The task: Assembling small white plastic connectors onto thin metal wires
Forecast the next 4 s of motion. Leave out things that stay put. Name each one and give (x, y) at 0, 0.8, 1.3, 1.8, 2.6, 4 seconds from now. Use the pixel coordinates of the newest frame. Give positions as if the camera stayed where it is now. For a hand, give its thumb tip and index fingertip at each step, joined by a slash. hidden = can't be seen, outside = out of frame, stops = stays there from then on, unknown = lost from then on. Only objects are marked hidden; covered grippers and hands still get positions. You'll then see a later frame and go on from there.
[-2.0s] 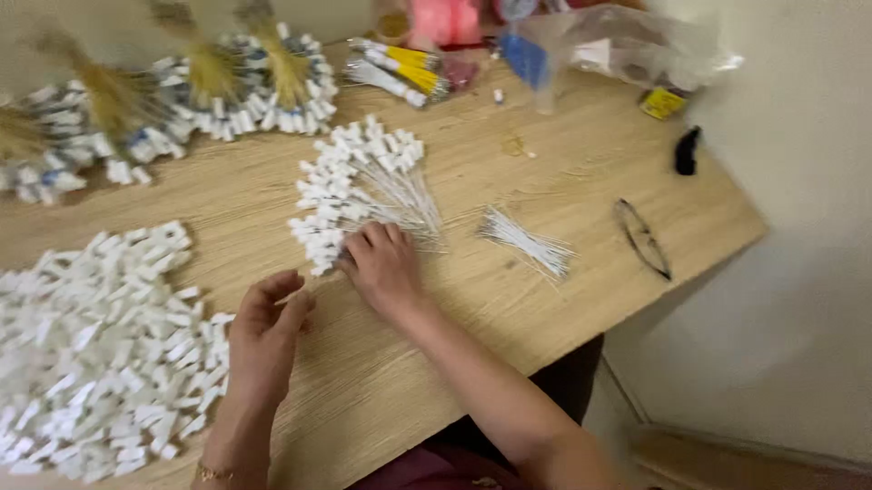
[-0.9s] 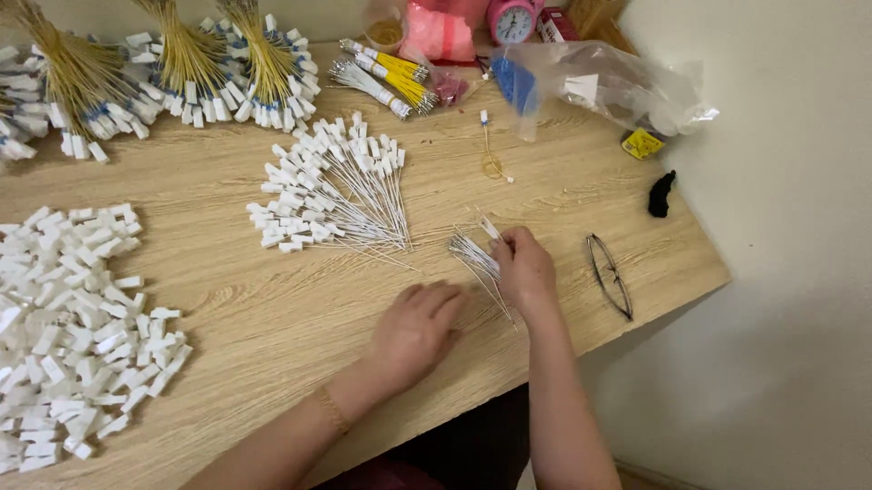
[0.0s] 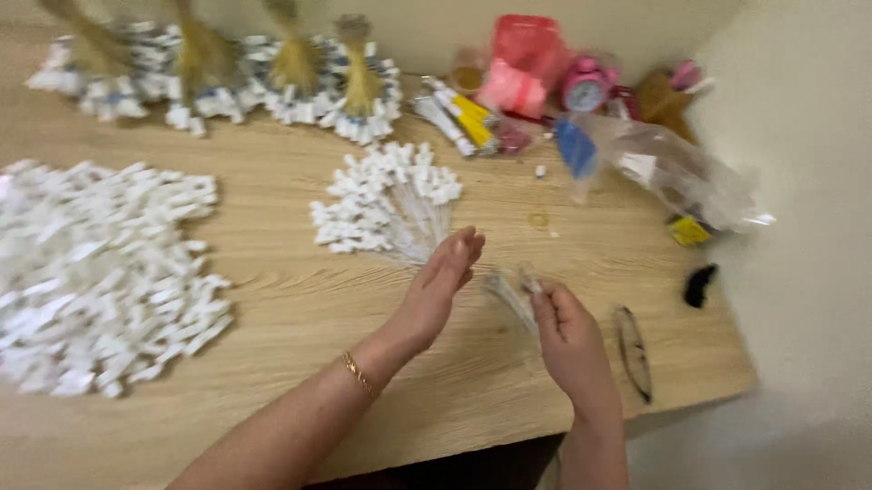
small bunch of thin white wires: (533, 289) (422, 303) (376, 292) (379, 297) (365, 307) (387, 282)
white plastic connector: hidden hidden (268, 281) (340, 289) (330, 289) (339, 266)
left hand: (462, 244)/(473, 229) (256, 274)/(255, 272) (265, 272)/(257, 263) (335, 290)/(338, 276) (325, 294)/(330, 275) (344, 272)/(348, 257)
right hand: (538, 295)/(525, 296) (410, 309)/(410, 302) (357, 298)/(359, 306) (361, 305)/(361, 299) (350, 309)/(352, 303) (382, 281)/(381, 284)

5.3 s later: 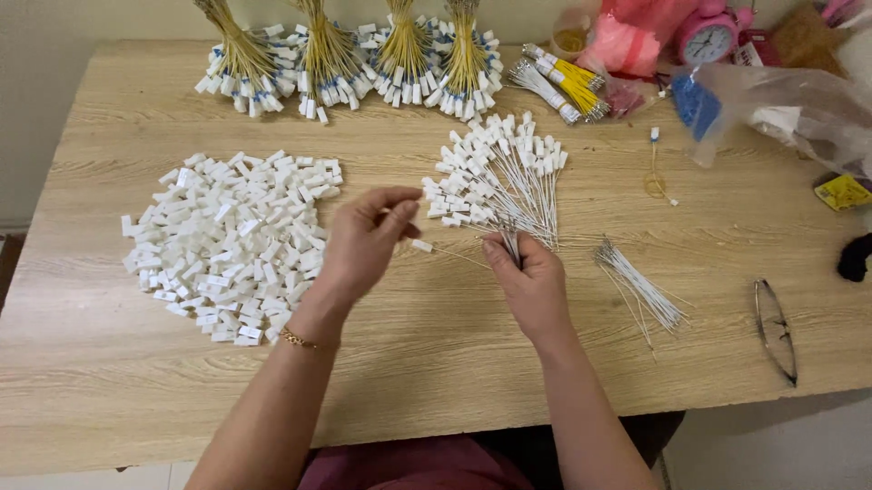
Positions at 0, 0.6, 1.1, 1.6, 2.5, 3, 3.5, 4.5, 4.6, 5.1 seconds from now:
small bunch of thin white wires: (511, 245) (508, 248) (501, 256) (502, 255) (500, 255) (491, 248) (536, 228) (507, 257) (502, 257) (469, 269)
white plastic connector: hidden (463, 236) (465, 236) (469, 239) (464, 240) (468, 240) (430, 221) stops
left hand: (412, 208)/(417, 195) (446, 229)/(456, 217) (447, 231)/(454, 215) (453, 233)/(457, 218) (453, 232)/(450, 221) (461, 230)/(457, 221) (387, 233)/(384, 213) (345, 281)/(336, 251) (334, 324)/(310, 271) (373, 285)/(370, 254)
right hand: (485, 243)/(486, 244) (488, 250)/(492, 247) (491, 254)/(493, 251) (492, 255)/(493, 248) (482, 252)/(492, 256) (478, 249)/(481, 254) (535, 236)/(528, 233) (487, 257)/(487, 257) (482, 258)/(484, 257) (448, 271)/(448, 274)

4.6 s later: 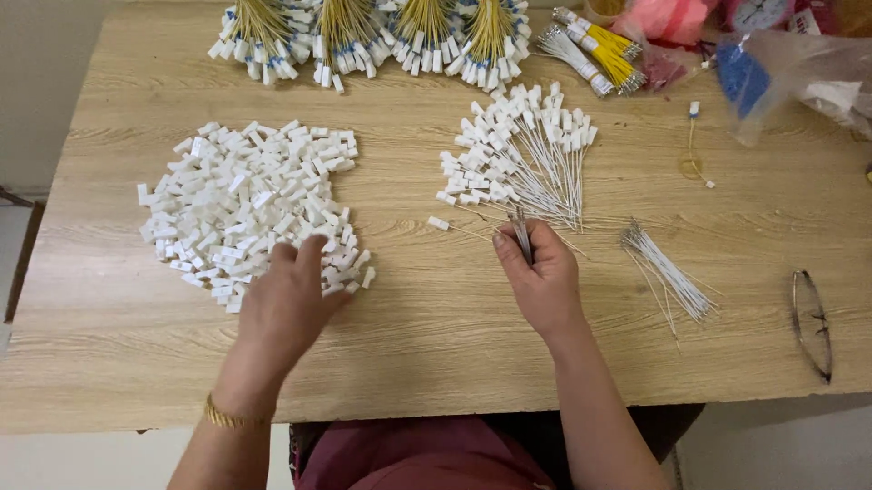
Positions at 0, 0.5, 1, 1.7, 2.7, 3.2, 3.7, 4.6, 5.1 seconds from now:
small bunch of thin white wires: (522, 235) (485, 247) (485, 243) (509, 237) (506, 245) (491, 242) (499, 241) (535, 230) (506, 233)
white plastic connector: hidden hidden (395, 238) (462, 228) (457, 227) (461, 231) (470, 236) (450, 218) (450, 218)
left hand: (345, 299)/(321, 245) (386, 262)/(383, 230) (405, 269)/(410, 261) (451, 226)/(458, 213) (450, 227)/(454, 208) (459, 230)/(460, 211) (463, 235)/(467, 218) (381, 210)/(383, 190) (405, 232)/(405, 228)
right hand: (500, 236)/(502, 236) (463, 249)/(463, 253) (467, 241)/(464, 246) (486, 236)/(491, 236) (488, 248)/(489, 246) (477, 243)/(482, 245) (484, 243)/(490, 248) (516, 237)/(515, 231) (488, 238)/(486, 243)

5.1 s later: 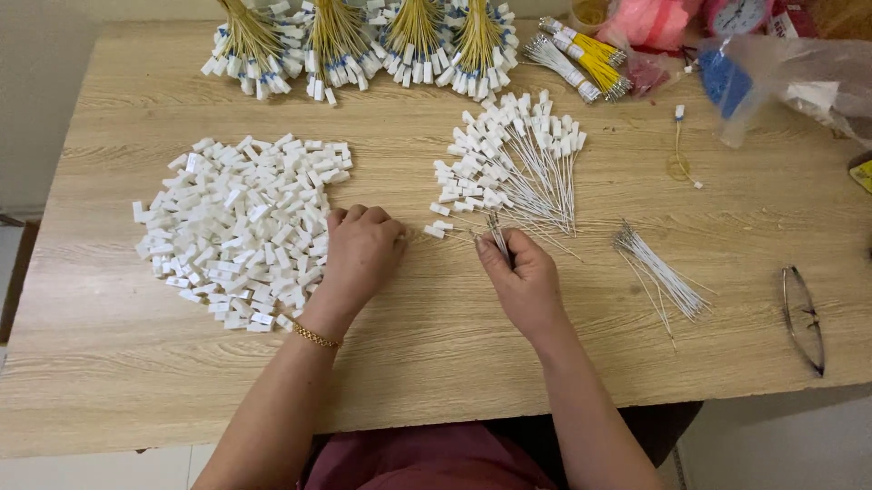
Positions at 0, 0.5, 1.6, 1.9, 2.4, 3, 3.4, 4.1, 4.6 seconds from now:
small bunch of thin white wires: (499, 238) (498, 245) (503, 247) (501, 241) (497, 241) (494, 242) (531, 218) (495, 237) (498, 246)
white plastic connector: hidden (461, 235) (449, 220) (457, 225) (465, 229) (474, 234) (463, 238) (444, 246) (444, 246)
white plastic connector: hidden hidden hidden hidden hidden hidden hidden (400, 235) (436, 230)
left hand: (400, 240)/(399, 236) (461, 240)/(465, 228) (436, 210)/(448, 203) (444, 213)/(455, 205) (450, 220)/(458, 213) (460, 229)/(462, 222) (459, 231)/(450, 213) (400, 246)/(396, 233) (437, 236)/(445, 218)
right hand: (481, 244)/(479, 249) (478, 247)/(477, 251) (476, 238)/(477, 245) (482, 239)/(485, 246) (480, 238)/(485, 249) (484, 239)/(486, 244) (518, 220)/(511, 229) (490, 246)/(485, 248) (479, 244)/(474, 249)

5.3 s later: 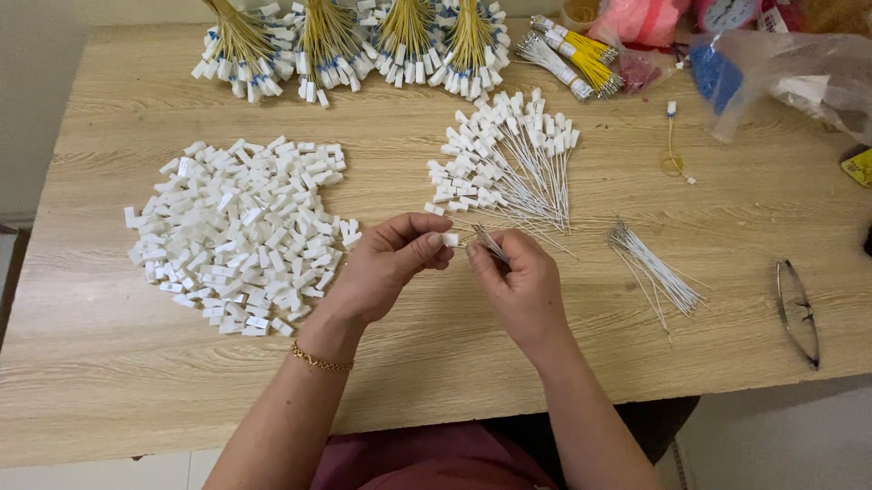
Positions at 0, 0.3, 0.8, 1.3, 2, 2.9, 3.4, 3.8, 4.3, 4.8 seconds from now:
small bunch of thin white wires: (492, 246) (494, 247) (490, 247) (479, 245) (545, 212) (480, 244) (486, 257) (490, 253) (505, 249) (504, 246)
white plastic connector: hidden hidden hidden hidden hidden (375, 225) (454, 241) (458, 240) (444, 233) (451, 236)
left hand: (437, 237)/(446, 224) (432, 233)/(443, 223) (439, 239)/(453, 231) (442, 239)/(453, 230) (458, 225)/(458, 214) (387, 244)/(389, 225) (455, 243)/(463, 236) (458, 240)/(466, 231) (447, 234)/(452, 220) (447, 237)/(455, 218)
right hand: (473, 246)/(478, 253) (472, 246)/(477, 257) (469, 249)/(475, 256) (470, 250)/(474, 254) (537, 220)/(522, 221) (471, 248)/(469, 256) (471, 252)/(469, 264) (466, 252)/(468, 251) (478, 241)/(477, 243) (479, 247)/(482, 249)

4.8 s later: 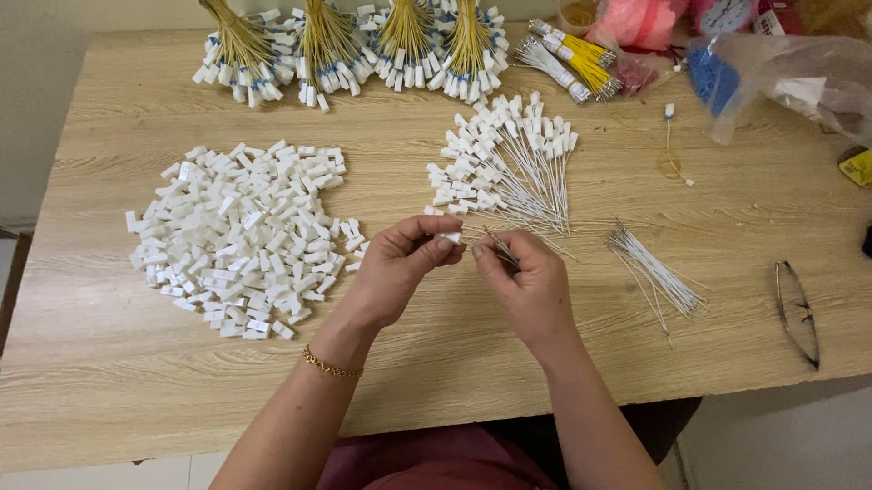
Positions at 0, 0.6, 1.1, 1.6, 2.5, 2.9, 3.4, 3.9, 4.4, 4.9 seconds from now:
small bunch of thin white wires: (501, 248) (495, 247) (497, 231) (527, 235) (495, 246) (491, 245) (489, 257) stops
white plastic connector: (450, 238) (458, 242) (468, 231) (445, 242) (445, 242) (445, 242) hidden hidden hidden hidden
white plastic connector: hidden hidden hidden hidden hidden (372, 242) (430, 235) (438, 241) (436, 240) (443, 244)
left hand: (445, 240)/(453, 221) (455, 243)/(462, 227) (468, 237)/(473, 221) (391, 232)/(384, 227) (381, 238)/(376, 238) (372, 251)/(371, 240) (417, 231)/(434, 219) (425, 224)/(447, 233) (421, 221)/(445, 231) (432, 225)/(454, 231)
right hand: (477, 249)/(480, 251) (476, 246)/(474, 254) (487, 238)/(483, 253) (517, 229)/(510, 236) (478, 245)/(474, 247) (476, 244)/(473, 246) (462, 252)/(464, 251) (468, 255)/(472, 254) stops

